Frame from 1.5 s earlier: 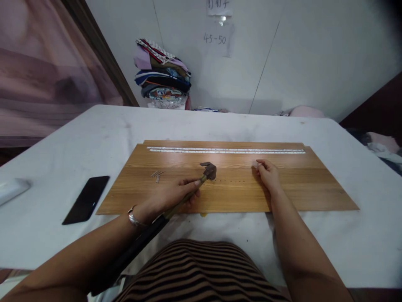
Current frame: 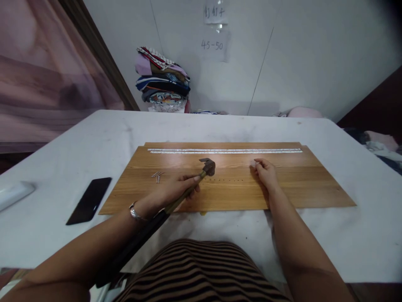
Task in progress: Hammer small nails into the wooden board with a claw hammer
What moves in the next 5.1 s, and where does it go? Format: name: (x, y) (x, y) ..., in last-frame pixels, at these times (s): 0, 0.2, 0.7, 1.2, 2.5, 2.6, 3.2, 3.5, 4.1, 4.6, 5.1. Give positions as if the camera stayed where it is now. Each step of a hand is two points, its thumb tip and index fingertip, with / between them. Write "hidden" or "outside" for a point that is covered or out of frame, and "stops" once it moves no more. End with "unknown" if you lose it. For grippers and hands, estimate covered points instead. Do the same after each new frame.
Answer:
claw hammer with yellow and black handle: (166, 211) (167, 195) (238, 186) (254, 208) (248, 220) stops
left hand: (202, 178)/(199, 188) (198, 156)/(197, 167) (236, 139)/(229, 145) (219, 173)/(219, 180) (191, 191)/(194, 188) stops
right hand: (255, 162)/(253, 162) (254, 161)/(252, 160) (240, 181)/(228, 170) (233, 179)/(230, 182) (223, 191)/(219, 195) (223, 191)/(219, 195) stops

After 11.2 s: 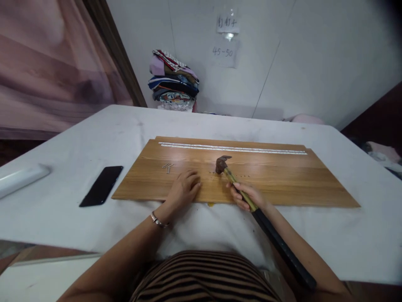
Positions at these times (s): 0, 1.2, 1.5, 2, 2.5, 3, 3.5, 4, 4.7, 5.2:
left hand: (199, 183)/(200, 180) (213, 170)/(214, 173) stops

